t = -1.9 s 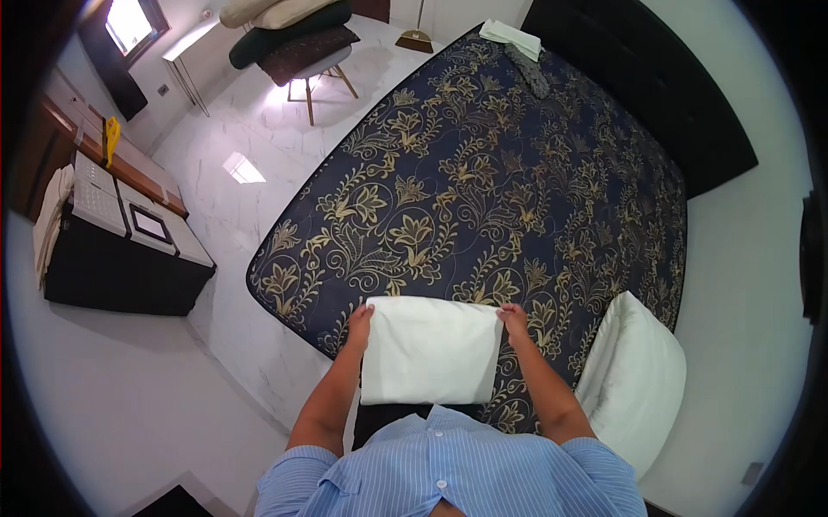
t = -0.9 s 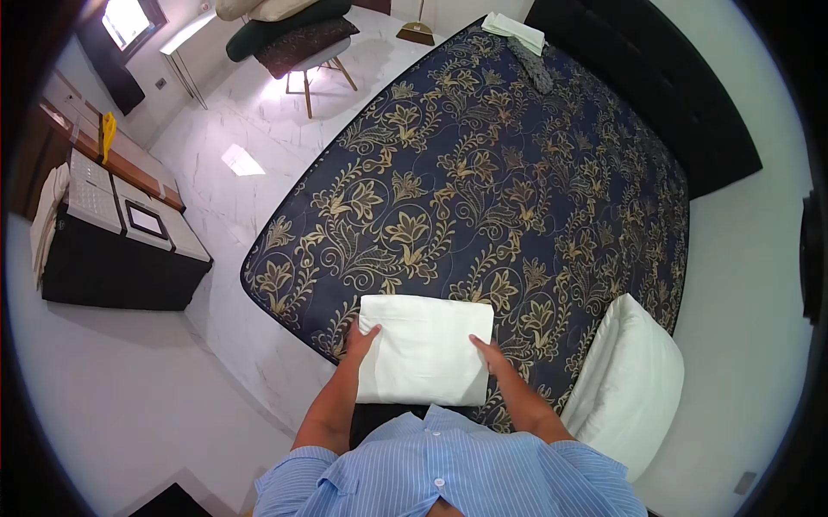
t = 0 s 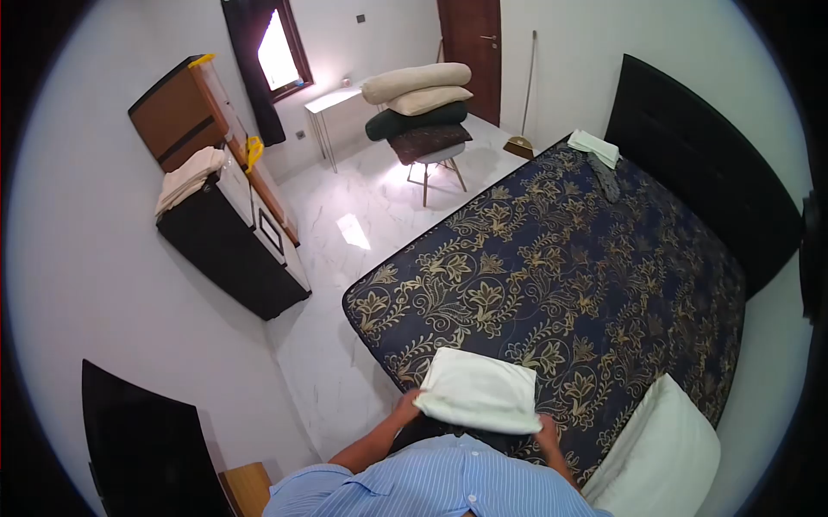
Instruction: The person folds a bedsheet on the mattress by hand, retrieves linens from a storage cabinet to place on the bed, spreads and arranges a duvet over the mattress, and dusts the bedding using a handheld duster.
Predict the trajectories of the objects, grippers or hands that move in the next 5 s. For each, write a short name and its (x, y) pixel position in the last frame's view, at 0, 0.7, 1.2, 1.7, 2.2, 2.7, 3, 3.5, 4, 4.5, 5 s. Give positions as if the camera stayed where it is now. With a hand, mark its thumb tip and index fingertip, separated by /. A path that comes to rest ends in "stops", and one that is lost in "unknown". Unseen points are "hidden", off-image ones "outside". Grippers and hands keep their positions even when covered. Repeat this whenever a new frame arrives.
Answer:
folded white bedsheet: (479, 390) (474, 404) (474, 405) (474, 405) (477, 408) (476, 409) (476, 409) (478, 407) (483, 400) (487, 399) (483, 405)
left hand: (426, 401)/(429, 392) (420, 428)/(419, 420) (419, 425)/(412, 426) (423, 426)/(419, 432) (420, 427)/(414, 430) (416, 435)/(409, 436) (413, 430)/(402, 427) (418, 427)/(414, 433) (424, 402)/(422, 404) (424, 415)/(423, 416) (419, 426)/(416, 424)
right hand: (531, 425)/(533, 416) (518, 449)/(517, 442) (521, 448)/(524, 447) (517, 448)/(518, 455) (523, 449)/(523, 456) (516, 455)/(518, 462) (523, 450)/(522, 455) (520, 441)/(519, 445) (528, 419)/(523, 418) (523, 436)/(523, 432) (517, 449)/(522, 450)

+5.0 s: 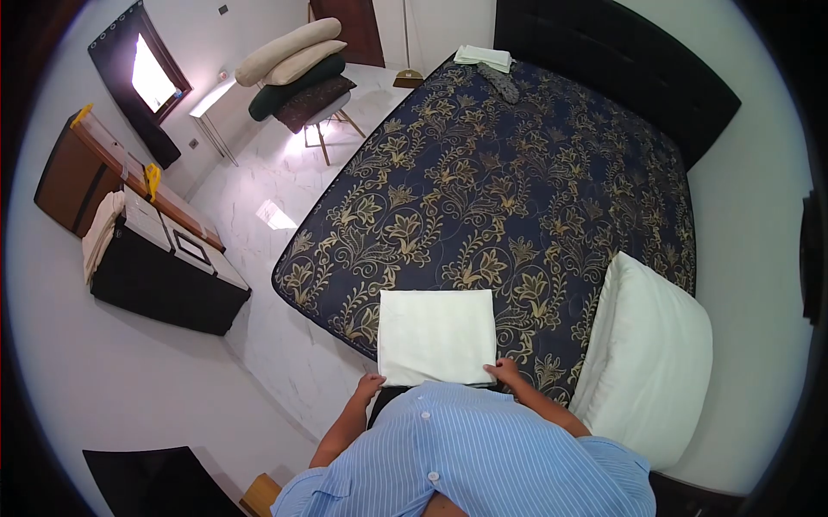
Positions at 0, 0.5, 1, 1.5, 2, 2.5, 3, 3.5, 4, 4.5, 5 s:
folded white bedsheet: (437, 336) (436, 338) (436, 334) (442, 332) (434, 340) (395, 362) (364, 343) (378, 380) (330, 370) (235, 353) (199, 334)
left hand: (384, 378)/(380, 378) (386, 384)/(381, 385) (386, 368)/(385, 371) (395, 367)/(393, 373) (387, 374)/(386, 381) (341, 370)/(344, 379) (374, 411)/(343, 370) (374, 406)/(363, 377) (327, 390)/(327, 365) (234, 366)/(236, 343) (198, 345)/(199, 328)
right hand: (489, 369)/(496, 369) (486, 370)/(493, 373) (483, 363)/(487, 371) (486, 364)/(487, 370) (480, 372)/(482, 380) (448, 373)/(444, 376) (357, 378)/(356, 369) (382, 376)/(380, 372) (332, 340)/(341, 345) (209, 317)/(212, 317) (182, 313)/(185, 312)

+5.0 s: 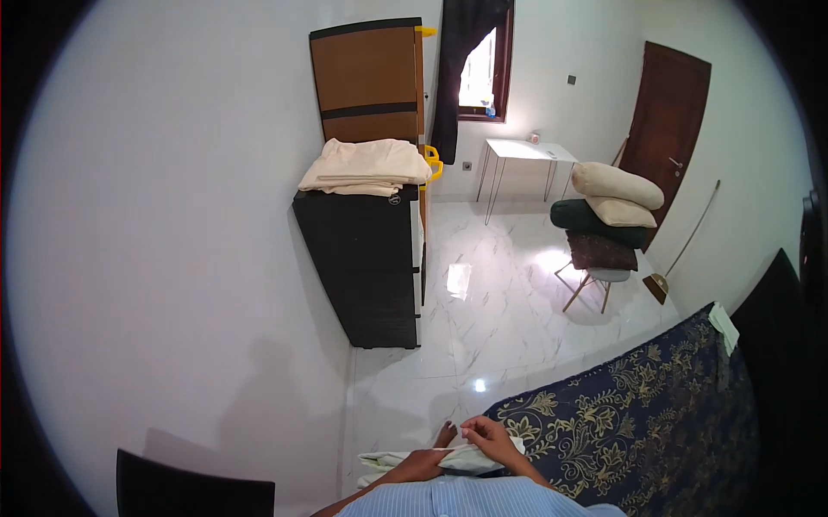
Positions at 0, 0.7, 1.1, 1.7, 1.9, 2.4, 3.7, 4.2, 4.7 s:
folded white bedsheet: (455, 460) (483, 217) (372, 182) (401, 276) (398, 274) hidden (392, 274) (424, 284) (478, 312)
folded cream linens: (366, 167) (366, 167) (366, 167) (364, 165) (364, 164) (357, 183) (508, 182) (562, 268) (641, 424)
left hand: (445, 469)/(459, 453) (424, 223)/(402, 222) (379, 211)/(377, 204) (389, 276)/(402, 275) (387, 274)/(397, 273) (379, 282)/(391, 280) (383, 273)/(396, 273) (419, 280)/(431, 283) (473, 309)/(482, 315)
right hand: (465, 432)/(463, 429) (479, 133)/(460, 153) (376, 151)/(348, 180) (355, 182)/(348, 161) (356, 177)/(350, 162) (374, 179)/(356, 165) (504, 179)/(508, 175) (578, 239)/(579, 242) (665, 404)/(670, 418)

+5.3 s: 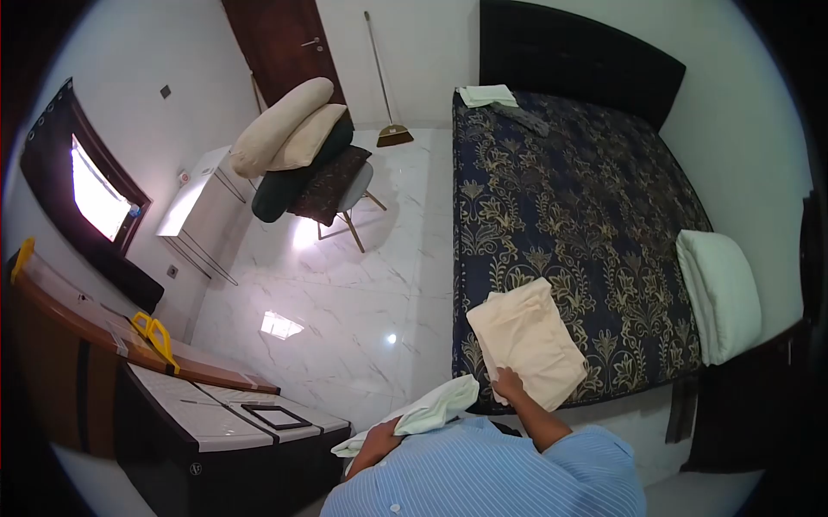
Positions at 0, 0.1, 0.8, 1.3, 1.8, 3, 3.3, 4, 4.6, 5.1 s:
folded white bedsheet: (417, 415) (418, 414) (424, 330) (438, 338) (399, 417) (615, 414) (665, 347) (595, 311) stops
left hand: (404, 433)/(407, 419) (407, 432)/(408, 418) (389, 357)/(388, 334) (402, 373)/(418, 360) (339, 436)/(354, 426) (627, 403)/(627, 398) (676, 338)/(677, 338) (624, 335)/(622, 321) (633, 369)/(630, 366) (697, 360)/(691, 363)
right hand: (495, 386)/(499, 373) (495, 382)/(499, 371) (482, 355)/(470, 356) (478, 376)/(459, 369) (484, 423)/(454, 419) (631, 473)/(624, 464) (647, 476)/(644, 468) (702, 416)/(698, 414) (724, 388)/(721, 387) (750, 349)/(744, 353)

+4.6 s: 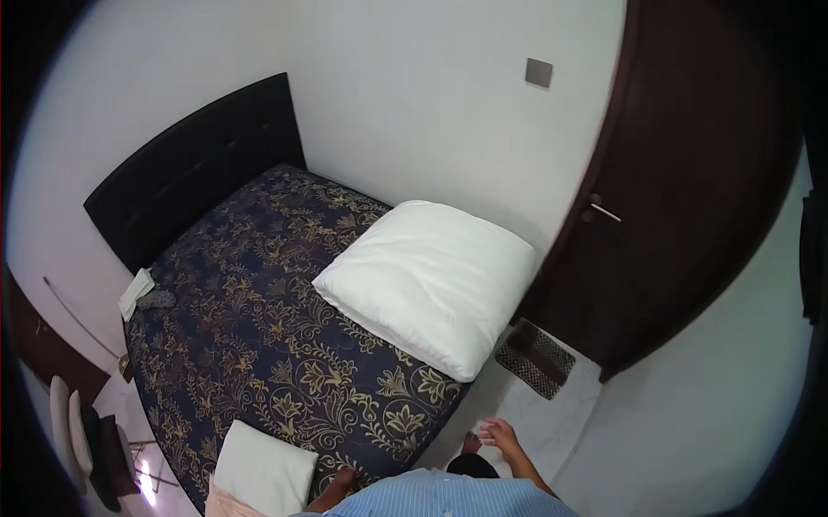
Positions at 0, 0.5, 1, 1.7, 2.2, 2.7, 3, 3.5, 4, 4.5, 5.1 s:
white duvet: (427, 284) (427, 284) (432, 285) (412, 261) (357, 238) (369, 256) (368, 260) (368, 254) (325, 323) (263, 382) (263, 382)
left hand: (359, 477)/(356, 473) (417, 423)/(417, 426) (407, 404)/(412, 408) (416, 400)/(422, 400) (448, 382)/(450, 381) (448, 356)/(448, 365) (452, 345)/(456, 355) (446, 324)/(446, 328) (267, 448)/(265, 437) (474, 498)/(475, 493) (528, 494)/(527, 492)
right hand: (488, 427)/(487, 421) (511, 317)/(511, 320) (507, 299)/(501, 313) (422, 188)/(415, 193) (331, 185)/(320, 191) (493, 263)/(494, 254) (487, 267)/(489, 255) (478, 265)/(479, 271) (452, 347)/(449, 363) (486, 388)/(481, 388) (397, 447)/(372, 442)

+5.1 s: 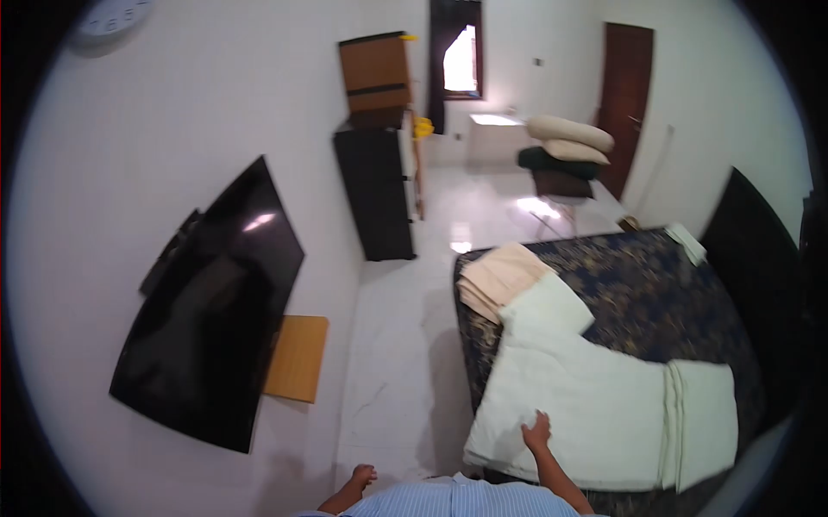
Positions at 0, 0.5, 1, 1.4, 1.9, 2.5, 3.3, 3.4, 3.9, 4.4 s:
left hand: (374, 466)/(376, 467) (367, 477)/(368, 479) (367, 402)/(368, 406) (414, 322)/(415, 329) (365, 300)/(360, 305) (399, 217)/(399, 222) (500, 111)/(501, 123) (517, 92)/(522, 99) (558, 84)/(560, 84) (600, 90)/(601, 89)
right hand: (522, 426)/(539, 411) (496, 407)/(516, 397) (486, 385)/(508, 374) (487, 367)/(504, 363) (468, 306)/(479, 308) (480, 241)/(485, 246) (532, 235)/(530, 238) (538, 230)/(536, 234) (559, 228)/(557, 233) (561, 246)/(560, 248)

